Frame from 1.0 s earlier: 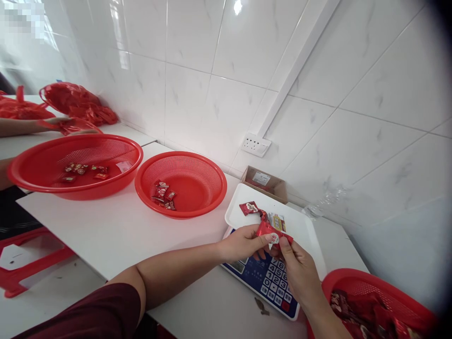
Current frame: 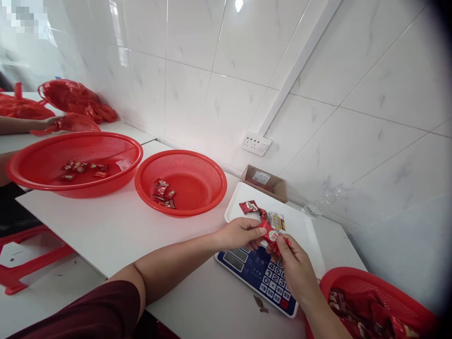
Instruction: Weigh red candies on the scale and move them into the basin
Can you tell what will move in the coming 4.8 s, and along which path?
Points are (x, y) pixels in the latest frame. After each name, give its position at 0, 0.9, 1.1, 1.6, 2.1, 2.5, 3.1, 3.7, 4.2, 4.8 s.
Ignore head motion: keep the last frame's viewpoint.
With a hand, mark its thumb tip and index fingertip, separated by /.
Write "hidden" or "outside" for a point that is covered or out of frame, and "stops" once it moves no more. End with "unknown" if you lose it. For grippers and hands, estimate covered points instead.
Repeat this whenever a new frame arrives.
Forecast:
red candy with round white label: (272, 235) (274, 234) (273, 236) (229, 211) (204, 216) (183, 221) stops
red wrapped candy: hidden hidden hidden (262, 234) (262, 234) (269, 231) (269, 239) (264, 259) (266, 253) (206, 196)
left hand: (272, 228)/(262, 240) (270, 228)/(261, 241) (273, 229)/(263, 239) (222, 201)/(222, 206) (210, 208)/(208, 209) (270, 239)/(264, 228) (269, 242)/(266, 228) (278, 255)/(264, 258) (274, 257)/(260, 266) (206, 201)/(200, 203)
right hand: (277, 236)/(269, 238) (280, 236)/(274, 240) (278, 236)/(272, 238) (278, 236)/(269, 241) (281, 234)/(271, 236) (286, 234)/(275, 234) (285, 232)/(274, 240) (268, 244)/(267, 261) (267, 248)/(272, 266) (271, 241)/(263, 257)

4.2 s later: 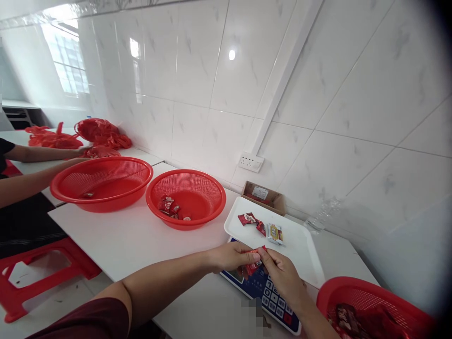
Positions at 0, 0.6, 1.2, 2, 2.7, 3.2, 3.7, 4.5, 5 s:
red wrapped candy: (258, 253) (206, 206) hidden hidden hidden hidden hidden hidden hidden
dark red candy with white print: (246, 218) (246, 218) (246, 218) (249, 218) (257, 253) (256, 253) (254, 248) hidden hidden
left hand: (264, 255)/(255, 269) (207, 210)/(202, 213) (217, 219)/(216, 219) (246, 226)/(253, 211) (260, 253)/(252, 259) (261, 257)/(250, 260) (250, 242)/(242, 254) (232, 227)/(232, 227) (259, 225)/(261, 227)
right hand: (258, 248)/(266, 268) (262, 243)/(259, 261) (255, 247)/(254, 261) (258, 244)/(256, 255) (258, 248)/(255, 261) (258, 249)/(255, 263) (259, 248)/(257, 264) (260, 245)/(259, 262) (263, 244)/(261, 260)

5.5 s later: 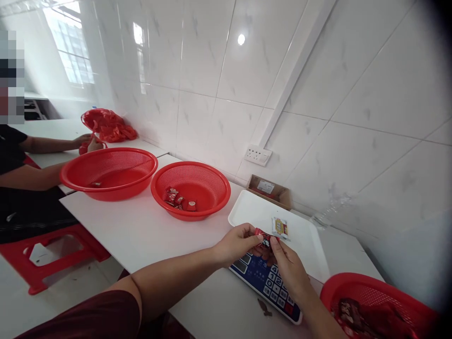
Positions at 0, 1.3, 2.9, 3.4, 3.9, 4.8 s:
white and yellow candy packet: (280, 227) (280, 227) (284, 227) (271, 225) (263, 241) (201, 200)
left hand: (268, 235)/(260, 239) (269, 236)/(264, 256) (286, 248)/(290, 241) (267, 220)/(264, 216) (257, 232)/(252, 238) (201, 201)/(205, 198)
right hand: (270, 237)/(261, 242) (269, 237)/(264, 255) (300, 234)/(286, 238) (293, 232)/(283, 239) (277, 235)/(271, 249) (272, 238)/(266, 243)

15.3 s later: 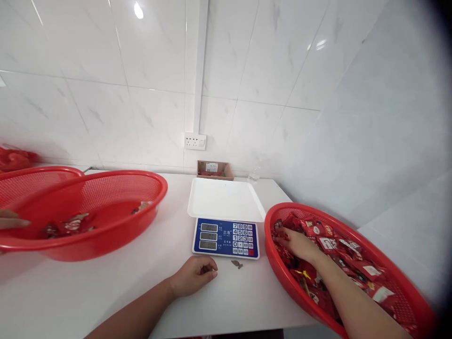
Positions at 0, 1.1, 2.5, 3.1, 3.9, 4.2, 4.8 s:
red and white patterned candy: hidden (259, 206) (209, 211) (199, 243) (208, 236) (209, 234) (219, 208)
long red and gold candy: hidden (266, 191) (217, 215) (216, 239) (228, 225) (229, 224) (241, 212)
bright red wrapped candy: hidden hidden hidden hidden (223, 240) (224, 237) (233, 222)
left hand: (218, 275)/(216, 276) (215, 276)/(218, 276) (199, 239)/(205, 226) (209, 265)/(202, 253) (208, 237)/(206, 246) (206, 233)/(205, 244) (198, 230)/(200, 244)
right hand: (277, 237)/(275, 233) (254, 191)/(254, 193) (206, 216)/(212, 215) (201, 243)/(205, 247) (213, 227)/(214, 232) (214, 225)/(216, 231) (227, 207)/(228, 208)

